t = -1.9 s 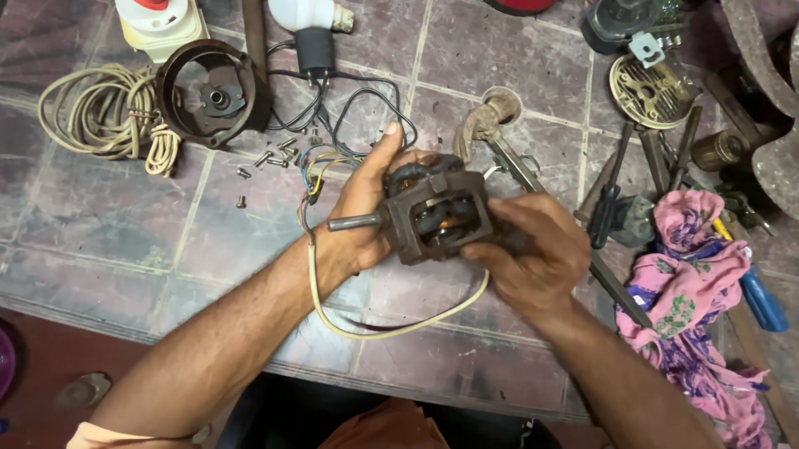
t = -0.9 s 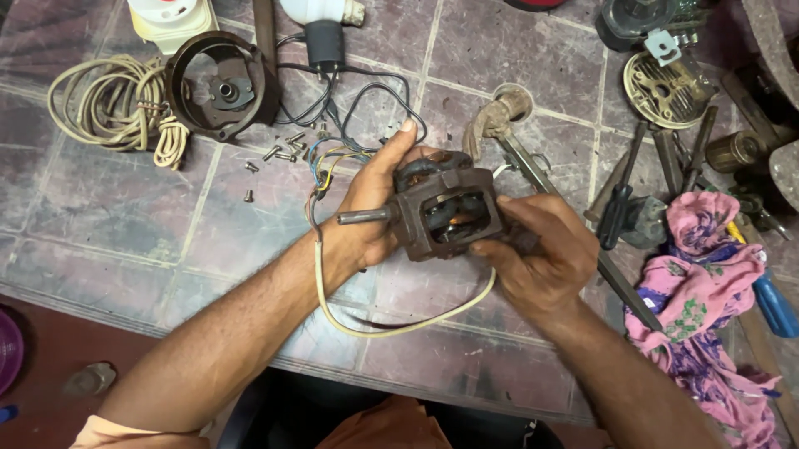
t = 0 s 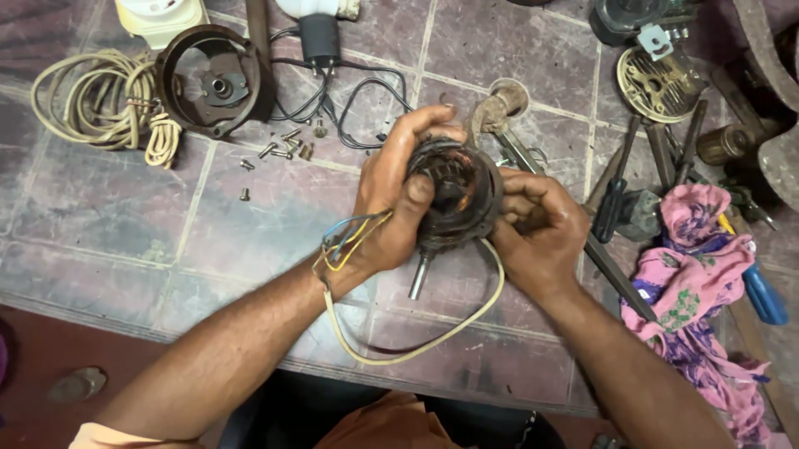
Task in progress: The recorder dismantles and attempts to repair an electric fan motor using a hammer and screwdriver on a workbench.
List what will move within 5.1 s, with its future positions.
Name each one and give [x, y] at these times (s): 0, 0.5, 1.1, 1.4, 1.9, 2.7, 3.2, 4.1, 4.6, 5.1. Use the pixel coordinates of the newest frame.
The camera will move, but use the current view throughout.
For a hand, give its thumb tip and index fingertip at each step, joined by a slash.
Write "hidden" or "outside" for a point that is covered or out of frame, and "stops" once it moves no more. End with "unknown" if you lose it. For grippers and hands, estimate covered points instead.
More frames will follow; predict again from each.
fan motor with copper windings and attached cable: [456, 193] [464, 198] [474, 190] [463, 193] [455, 191] [447, 197] [445, 204] [441, 200] [450, 194] [450, 200]
left hand: [421, 191]/[442, 110] [448, 203]/[450, 123] [497, 238]/[473, 127] [415, 234]/[432, 89] [403, 228]/[426, 117] [422, 227]/[435, 139] [404, 262]/[435, 128] [371, 203]/[403, 171] [350, 242]/[391, 179] [379, 176]/[397, 111]
right hand: [488, 210]/[503, 185] [495, 201]/[504, 188] [492, 202]/[507, 182] [518, 194]/[514, 177] [536, 190]/[521, 139] [479, 222]/[498, 151] [534, 198]/[543, 136] [494, 225]/[530, 212] [465, 254]/[497, 140] [453, 254]/[479, 124]

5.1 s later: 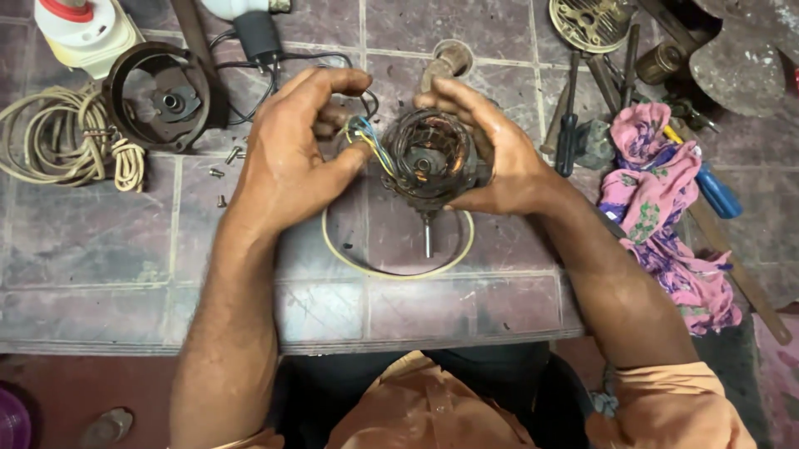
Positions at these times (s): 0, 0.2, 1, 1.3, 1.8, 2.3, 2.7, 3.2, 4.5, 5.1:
fan motor with copper windings and attached cable: [428, 157] [434, 144] [460, 131] [445, 142] [447, 148] [452, 145] [427, 148] [424, 140] [433, 148] [425, 147]
rusty claw hammer: [439, 75] [439, 75] [439, 75] [439, 75] [439, 75] [495, 115] [494, 107] [613, 103] [618, 175] [779, 173]
left hand: [356, 148]/[360, 81] [325, 116]/[311, 53] [229, 64]/[143, 17] [340, 146]/[278, 123] [427, 172]/[396, 80] [448, 103]/[461, 95] [406, 98]/[430, 97] [401, 125]/[420, 95] [403, 133]/[419, 99] [398, 136]/[416, 97]
right hand: [443, 210]/[440, 80] [438, 200]/[467, 67] [455, 185]/[500, 77] [426, 195]/[484, 93] [462, 203]/[485, 72] [506, 143]/[514, 115] [515, 128]/[522, 116] [613, 170]/[607, 149] [634, 233]/[644, 193] [689, 244]/[711, 225]

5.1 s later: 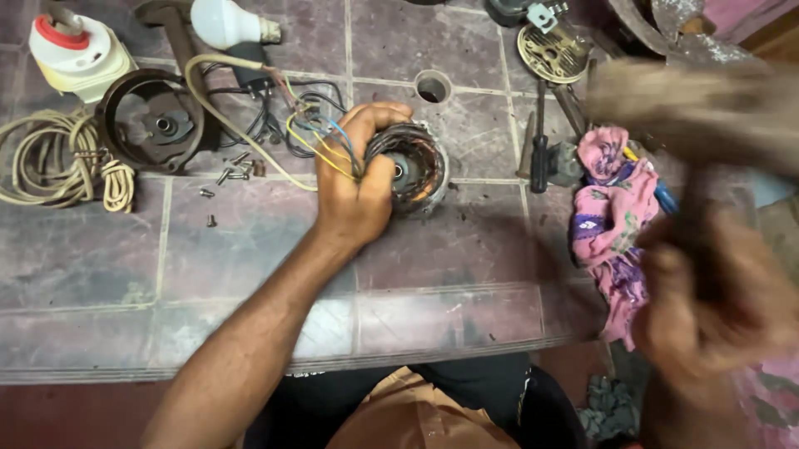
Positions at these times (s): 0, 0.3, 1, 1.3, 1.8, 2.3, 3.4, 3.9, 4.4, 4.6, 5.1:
fan motor with copper windings and attached cable: [409, 167] [411, 173] [421, 176] [423, 186] [430, 191] [427, 187] [411, 180] [398, 155] [403, 169] [401, 167] [410, 177]
rusty claw hammer: [699, 181] [520, 204] [702, 168] [517, 184] [546, 171] [543, 190] [564, 211] [576, 211] [555, 216] [707, 338] [710, 346]
left hand: [385, 157]/[401, 124] [389, 159]/[407, 128] [398, 165]/[420, 135] [405, 172]/[426, 142] [411, 177]/[434, 150] [407, 168]/[421, 144] [390, 163]/[410, 135] [364, 155]/[397, 104] [380, 154]/[405, 117] [377, 157]/[403, 118] [384, 162]/[413, 127]
right hand: [639, 246]/[654, 228] [557, 243]/[549, 208] [653, 228]/[688, 198] [554, 224]/[548, 187] [570, 217]/[572, 184] [564, 229]/[566, 197] [588, 255]/[594, 220] [596, 264]/[597, 228] [589, 264]/[591, 224] [616, 276]/[621, 239] [653, 278]/[647, 253]

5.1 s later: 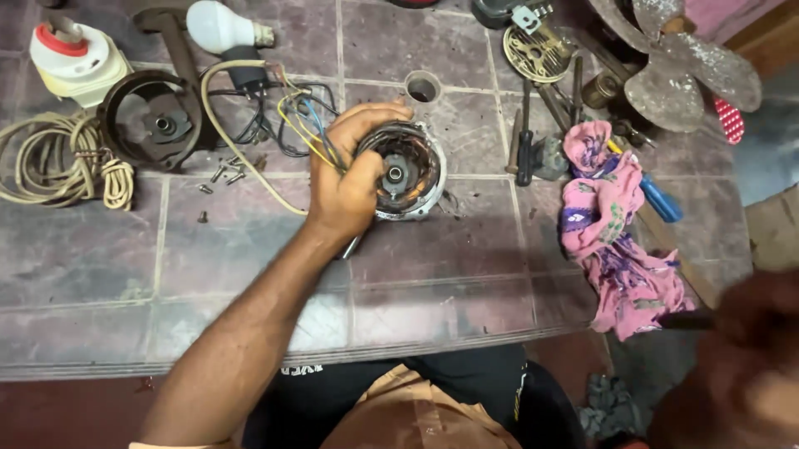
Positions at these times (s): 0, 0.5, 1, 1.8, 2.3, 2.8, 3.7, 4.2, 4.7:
fan motor with copper windings and attached cable: [401, 171] [398, 167] [412, 169] [442, 186] [433, 171] [420, 152] stops
rusty claw hammer: [689, 321] [567, 192] [522, 222] [525, 228] [557, 222] [544, 213] [527, 204] stops
left hand: [376, 157]/[403, 123] [371, 158]/[393, 120] [410, 162]/[395, 124] [452, 240]/[428, 132] [456, 208]/[433, 138] [451, 180]/[418, 110] [441, 186]/[415, 114] [440, 193]/[415, 119] [440, 193]/[418, 115]
right hand: [635, 260]/[629, 237] [578, 245]/[586, 206] [542, 269]/[550, 227] [536, 278]/[542, 234] [582, 266]/[587, 228] [583, 254]/[580, 219] [563, 254]/[559, 225] [584, 271]/[583, 246] [565, 256]/[561, 225]

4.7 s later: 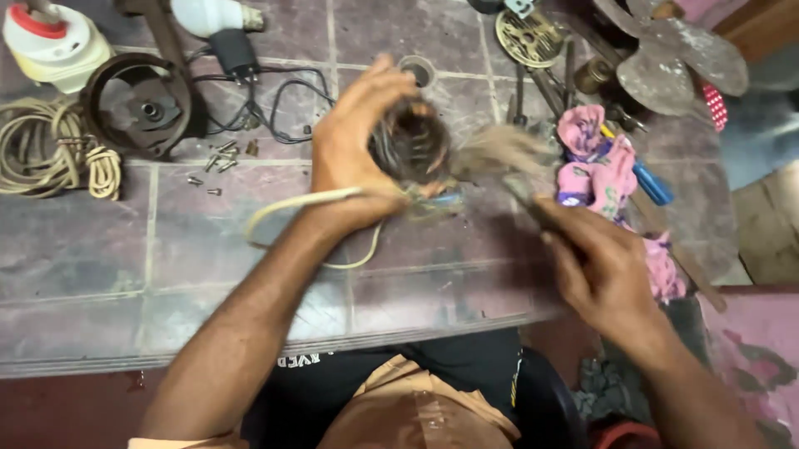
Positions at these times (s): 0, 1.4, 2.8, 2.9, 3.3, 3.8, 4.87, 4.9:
fan motor with copper windings and attached cable: [411, 142] [416, 148] [395, 145] [398, 143] [400, 141] [423, 155] stops
rusty claw hammer: [523, 193] [670, 298] [433, 98] stops
left hand: [428, 179]/[402, 97] [442, 185]/[417, 101] [421, 184]/[401, 108] [423, 185]/[400, 108] [413, 157]/[399, 112] [401, 138]/[416, 121] [407, 155]/[414, 122] [407, 157]/[414, 124]
right hand: [559, 242]/[555, 209] [598, 253]/[601, 221] [475, 154]/[458, 142] [464, 166]/[454, 145] [467, 167]/[467, 148] [492, 151]/[494, 140] [496, 145]/[498, 131] [496, 145]/[498, 131]

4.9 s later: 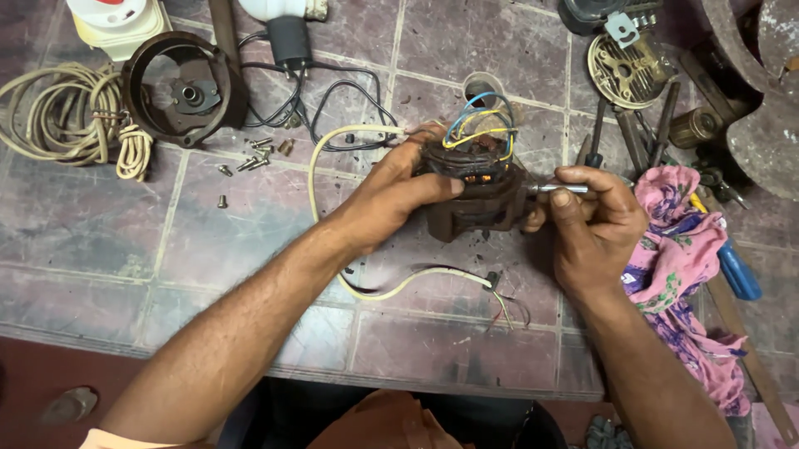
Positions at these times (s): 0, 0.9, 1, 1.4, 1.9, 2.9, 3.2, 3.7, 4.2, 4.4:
fan motor with copper windings and attached cable: [474, 187] [491, 194] [489, 192] [491, 192] [489, 202] [492, 220] [490, 212] [506, 210] [500, 199] [497, 196]
left hand: [451, 187]/[468, 148] [434, 180]/[438, 154] [413, 174]/[415, 148] [403, 247]/[395, 213] [378, 249]/[395, 244] [418, 187]/[424, 166] [430, 196]/[433, 178] [475, 249]/[481, 189] [477, 218]/[480, 170] [470, 202]/[474, 159]
right hand: [557, 192]/[564, 175] [574, 173]/[563, 168] [574, 172]/[563, 167] [573, 172]/[562, 165] [573, 179]/[561, 173] [546, 183]/[557, 146] [555, 193]/[564, 149] [536, 233]/[578, 131] [516, 226]/[566, 128] [511, 215]/[559, 133]

